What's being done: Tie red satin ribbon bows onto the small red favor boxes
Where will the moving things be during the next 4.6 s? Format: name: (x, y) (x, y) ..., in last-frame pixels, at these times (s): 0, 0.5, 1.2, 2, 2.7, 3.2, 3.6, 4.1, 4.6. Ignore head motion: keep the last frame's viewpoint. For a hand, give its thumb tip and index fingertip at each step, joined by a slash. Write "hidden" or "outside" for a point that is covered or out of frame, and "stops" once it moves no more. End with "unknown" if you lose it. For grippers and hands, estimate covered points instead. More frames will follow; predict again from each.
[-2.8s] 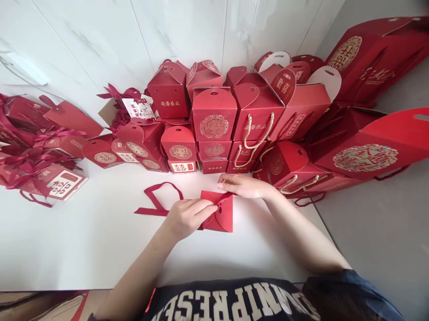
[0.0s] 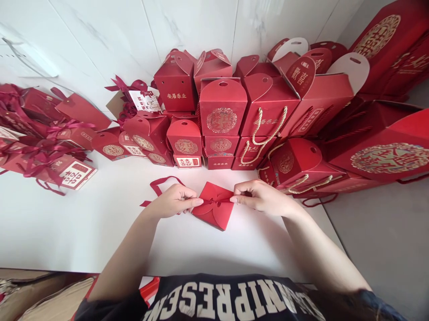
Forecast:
small red favor box: (214, 206) (218, 199) (217, 200) (218, 198) (216, 198) (212, 198) stops
red satin ribbon: (214, 202) (219, 195) (218, 195) (218, 194) (220, 194) (215, 191) (215, 192) (209, 192) (214, 190)
left hand: (203, 202)/(188, 214) (207, 193)/(197, 207) (203, 198)/(206, 201) (205, 205)/(195, 204) (215, 199)/(215, 201) (216, 191)/(217, 191) (216, 195)/(215, 193) (214, 195)/(216, 192) (215, 191)/(217, 192)
right hand: (232, 199)/(244, 206) (234, 192)/(245, 200) (232, 191)/(239, 199) (233, 191)/(243, 199) (232, 191)/(240, 197) (232, 192)/(237, 199) (227, 196)/(225, 200) (215, 191)/(206, 193) (220, 192)/(213, 183)

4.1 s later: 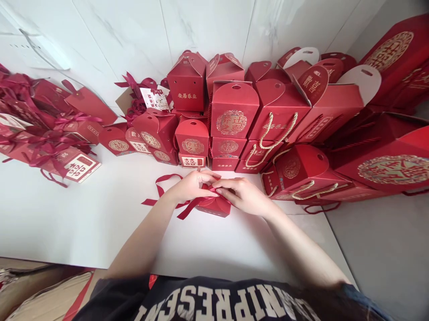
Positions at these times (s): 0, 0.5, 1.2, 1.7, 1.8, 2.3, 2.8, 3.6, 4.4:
left hand: (219, 195)/(220, 192) (220, 192)/(221, 193) (218, 191)/(212, 189) (218, 185)/(214, 191) (218, 185)/(213, 192) (218, 187)/(216, 192) (201, 181)/(197, 185) (204, 199)/(198, 208) (202, 198)/(195, 203)
right hand: (219, 191)/(210, 193) (225, 192)/(218, 184) (223, 187)/(222, 190) (223, 189)/(219, 190) (224, 190)/(219, 189) (221, 190)/(220, 179) (242, 184)/(238, 200) (229, 189)/(236, 197) (229, 189)/(240, 196)

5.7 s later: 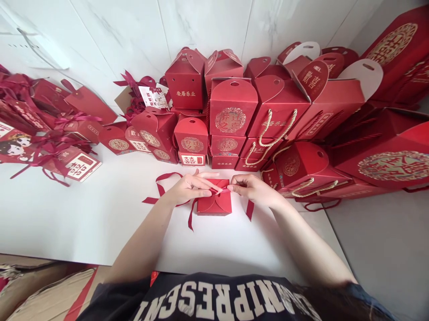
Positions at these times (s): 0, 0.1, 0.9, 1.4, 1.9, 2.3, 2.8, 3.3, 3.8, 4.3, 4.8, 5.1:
small red favor box: (214, 198) (214, 197) (208, 192) (209, 193) (210, 192) (214, 198) (212, 197) (211, 198) (211, 196) (211, 198) stops
red satin ribbon: (217, 192) (216, 191) (208, 188) (209, 188) (210, 188) (216, 191) (213, 191) (212, 191) (212, 193) (213, 192) (212, 191) (207, 193)
left hand: (212, 195)/(216, 198) (212, 192)/(216, 195) (191, 187)/(189, 195) (197, 182)/(191, 191) (198, 191)/(199, 196) (212, 194)/(215, 197) (211, 189)/(213, 195) (208, 188)/(213, 192) (194, 196)/(186, 204) (203, 201)/(204, 205) (210, 195)/(212, 191) (210, 196)/(213, 192)
right hand: (227, 186)/(238, 193) (228, 186)/(237, 193) (228, 188)/(237, 196) (227, 185)/(236, 193) (228, 185)/(238, 192) (229, 186)/(238, 193) (232, 191)/(234, 199) (221, 193)/(215, 196) (230, 184)/(238, 194) (226, 185)/(236, 192) (228, 192)/(230, 198) (215, 194)/(207, 198)

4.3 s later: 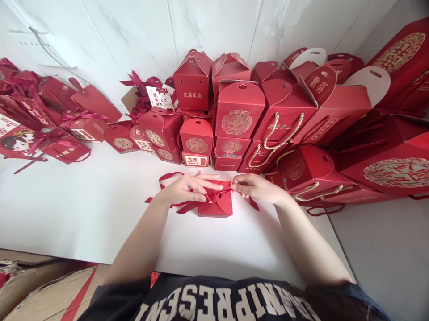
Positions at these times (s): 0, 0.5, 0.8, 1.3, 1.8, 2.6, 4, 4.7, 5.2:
left hand: (207, 201)/(208, 205) (214, 196)/(215, 192) (214, 197)/(217, 193) (216, 197)/(217, 195) (216, 196)/(216, 194) (216, 194)/(209, 193) (217, 196)/(218, 189) (211, 191)/(215, 196) (211, 195)/(214, 200)
right hand: (230, 186)/(239, 193) (233, 193)/(234, 199) (220, 195)/(211, 199) (218, 193)/(207, 193) (218, 194)/(221, 195) (220, 190)/(220, 194) (223, 194)/(219, 199) (223, 191)/(220, 192) (218, 193)/(215, 190)

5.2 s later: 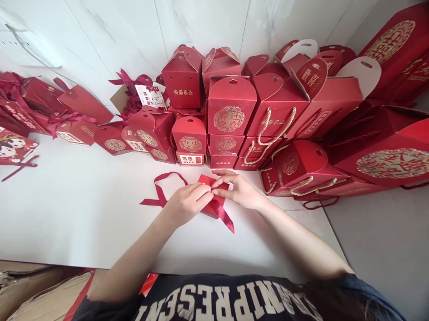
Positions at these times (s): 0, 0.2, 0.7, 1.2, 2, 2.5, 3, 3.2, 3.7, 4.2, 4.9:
left hand: (207, 195)/(209, 199) (207, 195)/(210, 199) (201, 191)/(197, 195) (202, 195)/(196, 202) (198, 207)/(210, 217) (201, 203)/(197, 198) (206, 207)/(200, 203) (209, 207)/(198, 204) (205, 206)/(201, 201) (209, 201)/(199, 206) (205, 196)/(208, 190)
right hand: (213, 192)/(211, 189) (213, 192)/(211, 190) (217, 192)/(215, 194) (224, 191)/(224, 192) (229, 183)/(222, 185) (217, 192)/(216, 192) (219, 198)/(225, 197) (221, 198)/(224, 197) (220, 198)/(225, 199) (220, 195)/(226, 201) (225, 191)/(228, 197)

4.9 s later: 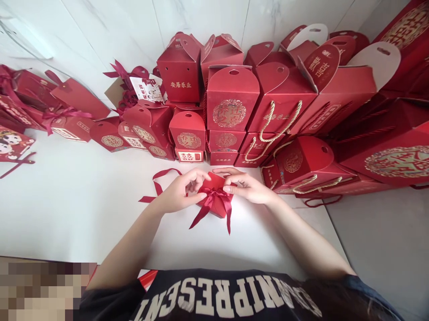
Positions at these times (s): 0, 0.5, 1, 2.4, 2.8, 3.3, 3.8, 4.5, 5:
left hand: (204, 195)/(206, 189) (204, 191)/(205, 194) (208, 184)/(199, 191) (205, 193)/(198, 200) (199, 191)/(193, 198) (206, 191)/(197, 199) (220, 197)/(196, 200) (209, 186)/(192, 195) (208, 190)/(194, 198)
right hand: (224, 190)/(228, 196) (222, 192)/(227, 195) (223, 188)/(228, 196) (223, 193)/(229, 199) (226, 192)/(232, 198) (225, 187)/(232, 196) (220, 185)/(231, 195) (237, 190)/(238, 185) (245, 198)/(249, 194)

